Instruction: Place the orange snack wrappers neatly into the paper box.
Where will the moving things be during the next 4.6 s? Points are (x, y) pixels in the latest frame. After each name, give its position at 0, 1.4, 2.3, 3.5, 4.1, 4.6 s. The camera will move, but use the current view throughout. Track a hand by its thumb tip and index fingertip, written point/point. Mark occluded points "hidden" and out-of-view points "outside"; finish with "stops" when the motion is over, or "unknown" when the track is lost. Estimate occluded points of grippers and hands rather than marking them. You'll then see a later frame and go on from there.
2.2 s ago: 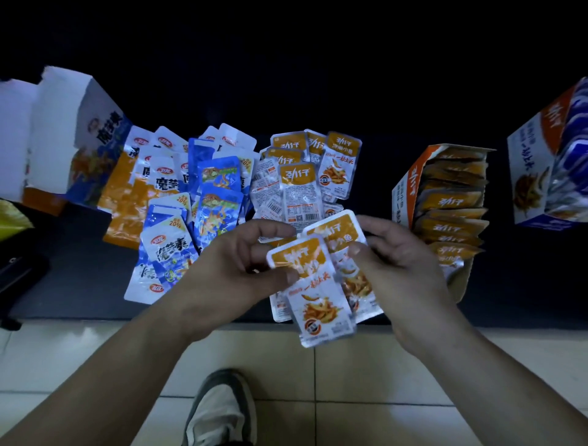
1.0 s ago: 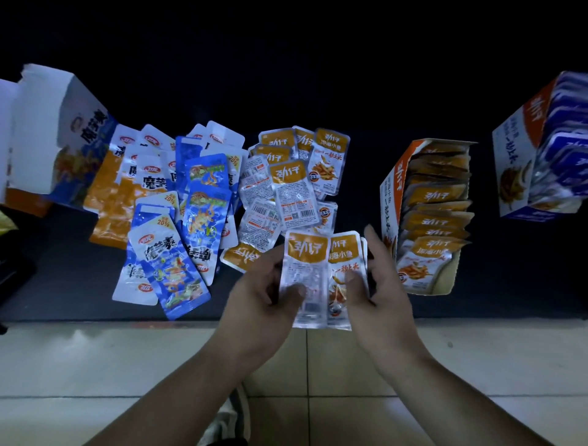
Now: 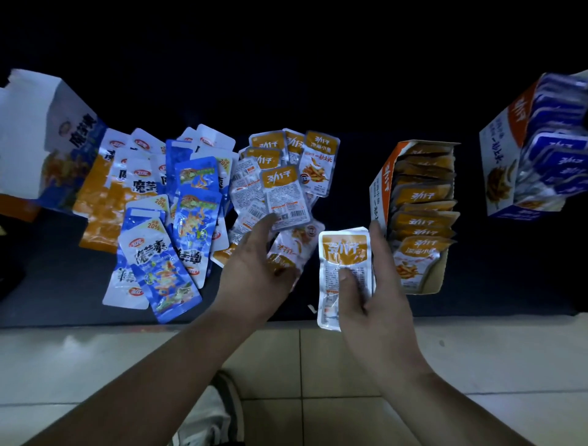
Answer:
stack of orange snack packets: (345, 278) (326, 270) (329, 276) (458, 289) (467, 291) (459, 301)
orange snack packet: (296, 248) (316, 271) (329, 276) hidden hidden hidden
left hand: (291, 266)/(274, 219) (316, 285)/(324, 282) (315, 289)/(315, 249) (445, 289)/(434, 219) (440, 305)/(425, 222) (445, 313)/(455, 250)
right hand: (345, 272)/(373, 222) (336, 255)/(346, 223) (329, 260)/(348, 223) (469, 284)/(508, 231) (465, 303)/(516, 212) (450, 311)/(482, 238)

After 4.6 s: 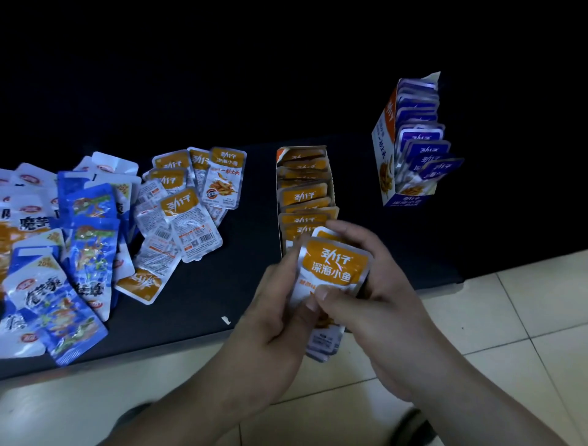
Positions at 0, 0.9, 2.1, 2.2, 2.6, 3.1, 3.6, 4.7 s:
orange and white paper snack box: (305, 195) (312, 215) (314, 204) stops
stack of orange snack packets: (327, 287) (315, 261) (340, 243) stops
orange snack packet: (191, 225) (191, 225) (191, 225) (191, 225) (199, 219) (234, 272) (230, 260) (230, 241)
orange snack packet: hidden hidden hidden hidden hidden (188, 284) (179, 277) (156, 252)
orange snack packet: (150, 210) (150, 210) (150, 210) (150, 210) (152, 206) (165, 234) (152, 236) (152, 236)
orange snack packet: (223, 178) (223, 178) (223, 178) (223, 178) (216, 168) (216, 205) (201, 205) (201, 205)
left hand: (316, 301)/(315, 241) (290, 283)/(288, 245) (229, 270)/(232, 246) (200, 262)/(201, 229) (205, 254)/(203, 210) (182, 277)/(200, 251) (180, 283)/(169, 279) (141, 265)/(151, 250)
right hand: (315, 298)/(323, 227) (316, 277)/(311, 220) (263, 246)/(274, 189) (212, 262)/(216, 210) (178, 206)/(183, 178) (212, 239)/(207, 204) (193, 284)/(226, 242) (222, 222)/(213, 228)

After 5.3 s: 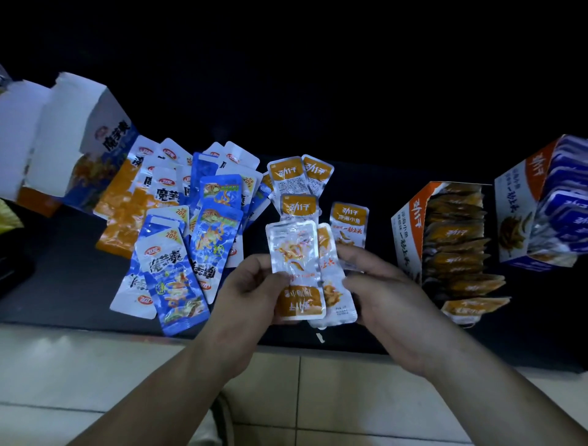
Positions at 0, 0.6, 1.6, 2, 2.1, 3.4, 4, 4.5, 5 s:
orange snack packet: (333, 276) (352, 298) (359, 288) (362, 278) (362, 279) (365, 277) (345, 278) (436, 330) (523, 384)
orange snack packet: (296, 270) (323, 282) (361, 288) (362, 278) (362, 279) hidden hidden hidden hidden
orange snack packet: (288, 242) (288, 242) (284, 256) (315, 278) (323, 289) (369, 279) hidden hidden hidden
orange snack packet: (246, 267) (246, 267) (246, 267) hidden hidden (304, 257) (332, 286) (427, 338) (504, 386)
left hand: (286, 274)/(291, 270) (301, 265)/(275, 242) (278, 255)/(294, 236) (310, 269)/(308, 229) (317, 272)/(305, 233) (295, 285)/(301, 255) (315, 276)/(321, 281) (461, 368)/(426, 259) outside/(542, 336)
right hand: (340, 278)/(317, 256) (345, 281)/(342, 264) (359, 274)/(373, 226) (361, 264)/(370, 218) (359, 261)/(362, 219) (370, 257)/(390, 214) (356, 245)/(365, 210) (443, 291)/(481, 226) (535, 342)/(566, 328)

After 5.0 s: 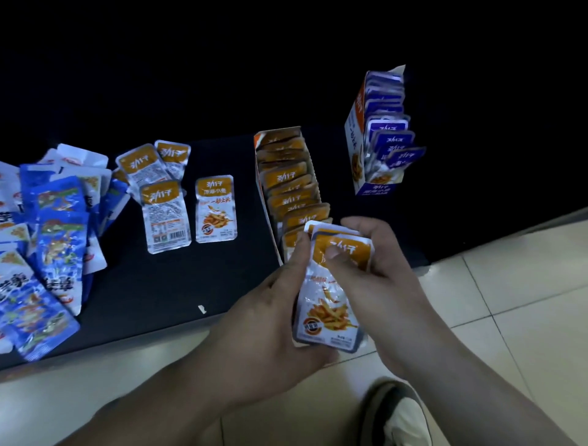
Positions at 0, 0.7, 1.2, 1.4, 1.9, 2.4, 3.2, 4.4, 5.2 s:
orange and white paper snack box: (288, 193) (288, 193) (295, 191) (294, 190) (294, 192) (290, 195) (293, 197) (293, 198) (307, 175)
orange snack packet: (331, 283) (341, 238) (300, 226) (298, 230) (299, 236) (300, 231) (301, 221) hidden hidden
orange snack packet: (334, 292) (348, 242) (299, 228) (302, 235) (301, 242) (302, 240) (305, 244) (297, 249) (324, 219)
left hand: (345, 360)/(316, 237) (288, 259)/(264, 226) (284, 265)/(277, 224) (282, 267)/(273, 222) (289, 260)/(277, 226) (291, 256)/(263, 254) (280, 256)/(271, 235) (286, 248)/(282, 221) (302, 230)/(289, 185)
right hand: (327, 245)/(340, 226) (337, 239)/(361, 189) (295, 234)/(311, 190) (301, 235)/(322, 197) (300, 246)/(318, 204) (304, 245)/(320, 199) (313, 255)/(321, 219) (312, 247)/(305, 211) (323, 222)/(353, 183)

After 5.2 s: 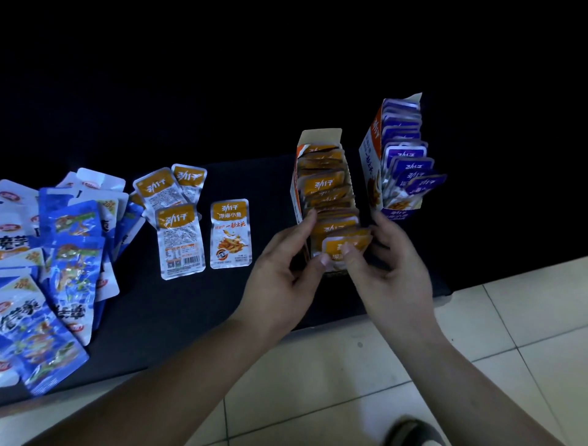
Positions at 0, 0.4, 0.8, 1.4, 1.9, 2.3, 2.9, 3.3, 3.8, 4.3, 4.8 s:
orange snack packet: (231, 234) (231, 234) (226, 233) (229, 270) (230, 271) (241, 276) (240, 279) (254, 291) (267, 286) (265, 287) (271, 290)
orange snack packet: (180, 241) (180, 241) (160, 228) (83, 312) (83, 312) (100, 308) (105, 284) (165, 297) (197, 290) (199, 290) (209, 291)
orange snack packet: hidden hidden hidden (133, 232) (116, 277) (116, 277) (116, 277) (144, 281) (182, 278) (163, 306) (135, 248)
orange snack packet: (160, 191) (160, 191) (160, 191) (141, 194) (178, 224) (175, 237) stops
orange snack packet: (189, 183) (189, 183) (189, 183) (172, 183) (195, 220) stops
left hand: (322, 259)/(309, 213) (251, 276)/(248, 242) (221, 253)/(209, 201) (194, 243)/(195, 193) (181, 259)/(190, 227) (165, 323)/(159, 298) (210, 296)/(214, 273) (207, 298)/(205, 261) (204, 286)/(188, 285) (183, 290)/(191, 282) (167, 274)/(165, 244)
right hand: (345, 252)/(374, 212) (299, 248)/(314, 204) (211, 250)/(212, 224) (227, 271)/(230, 244) (224, 277)/(229, 247) (228, 290)/(239, 251) (237, 266)/(224, 256) (247, 273)/(237, 263) (261, 276)/(270, 235) (260, 272)/(269, 234) (265, 276)/(275, 239)

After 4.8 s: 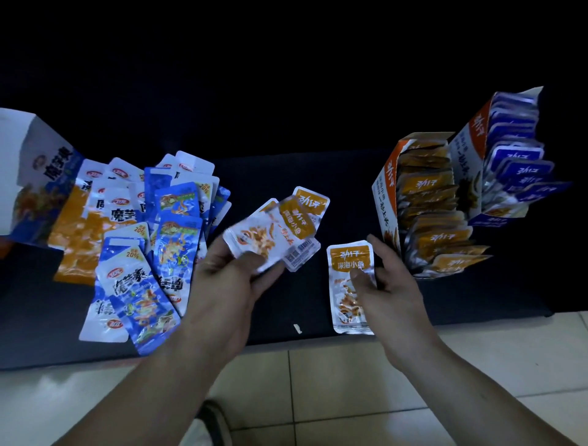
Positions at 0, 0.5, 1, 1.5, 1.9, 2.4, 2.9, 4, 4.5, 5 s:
orange snack packet: (352, 287) (350, 285) (352, 280) (355, 283) (336, 278) (348, 280) (351, 288) (361, 285) (463, 309) (494, 337)
orange snack packet: (269, 235) (280, 265) (351, 279) (355, 283) (334, 277) (348, 280) hidden hidden hidden hidden
orange snack packet: (289, 241) (289, 241) (283, 233) (288, 263) (312, 279) (311, 275) (356, 296) hidden hidden hidden
orange snack packet: (311, 206) (311, 206) (311, 206) (311, 206) (311, 206) (311, 206) (307, 215) (365, 284) (524, 320) (545, 350)
left hand: (264, 260)/(263, 231) (289, 280)/(279, 251) (289, 242)/(265, 220) (274, 246)/(273, 231) (311, 251)/(317, 239) (327, 265)/(314, 243) (302, 235)/(290, 201) (355, 303)/(334, 237) (460, 322)/(452, 304) (469, 348)/(470, 334)
right hand: (354, 273)/(365, 236) (353, 266)/(368, 230) (353, 261)/(374, 224) (355, 265)/(374, 224) (337, 261)/(348, 219) (351, 261)/(363, 220) (355, 268)/(378, 228) (355, 258)/(377, 233) (475, 268)/(528, 212) (505, 277)/(508, 262)

